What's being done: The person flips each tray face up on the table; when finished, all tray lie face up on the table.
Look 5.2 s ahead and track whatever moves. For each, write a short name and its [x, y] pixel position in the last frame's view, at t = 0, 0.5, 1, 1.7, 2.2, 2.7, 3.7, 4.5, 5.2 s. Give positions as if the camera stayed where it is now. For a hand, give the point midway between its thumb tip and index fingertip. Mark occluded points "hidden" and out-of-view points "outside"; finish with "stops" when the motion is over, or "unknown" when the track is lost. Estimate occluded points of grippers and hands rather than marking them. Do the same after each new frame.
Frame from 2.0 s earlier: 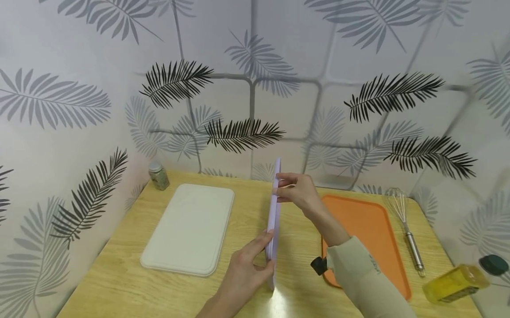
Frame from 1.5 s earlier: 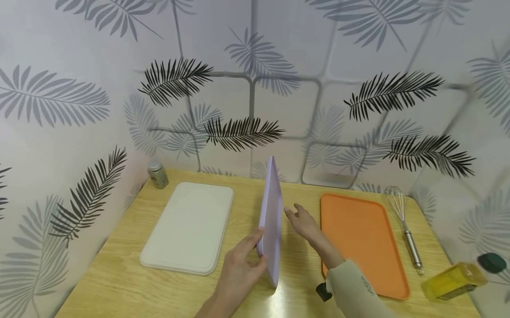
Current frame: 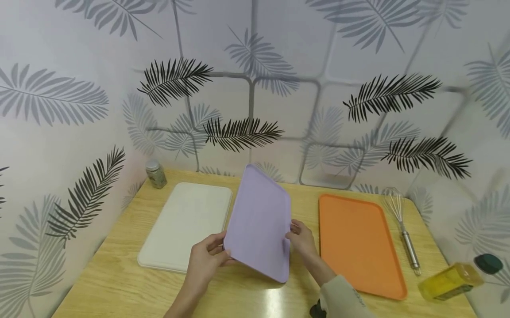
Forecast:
purple tray: [260, 222] [260, 221] [264, 220] [272, 220] [272, 221] [272, 224] stops
left hand: [233, 236] [229, 236] [232, 236] [238, 239] [240, 240] [236, 239] [237, 232] [175, 210] [172, 212]
right hand: [288, 221] [292, 220] [297, 223] [304, 216] [303, 217] [304, 221] [306, 221] [265, 210] [241, 212]

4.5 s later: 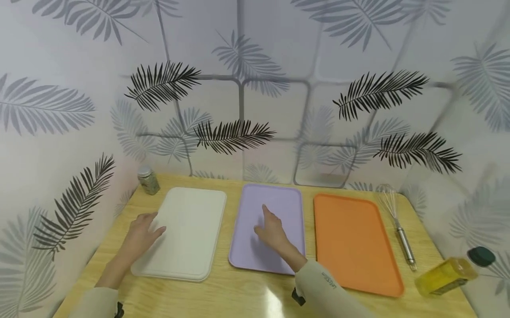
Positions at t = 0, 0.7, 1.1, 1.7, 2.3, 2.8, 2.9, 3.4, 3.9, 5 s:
left hand: [168, 215] [165, 218] [165, 220] [168, 223] [170, 224] [170, 222] [170, 222] [169, 225] [171, 239] [173, 249]
right hand: [260, 211] [235, 214] [223, 219] [217, 221] [211, 226] [216, 222] [219, 218] [216, 213] stops

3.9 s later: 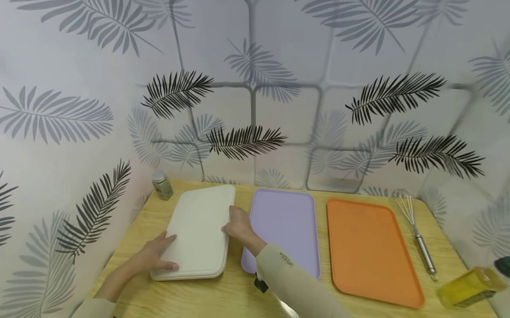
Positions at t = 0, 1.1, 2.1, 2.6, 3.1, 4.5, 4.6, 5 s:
white tray: [198, 231] [203, 230] [202, 223] [202, 219] [202, 219] [200, 221] [198, 221] [194, 223]
left hand: [184, 244] [187, 254] [190, 254] [193, 249] [195, 238] [182, 236] [179, 235] [167, 236]
right hand: [231, 215] [231, 216] [223, 197] [216, 189] [212, 184] [223, 217] [223, 220] [222, 225]

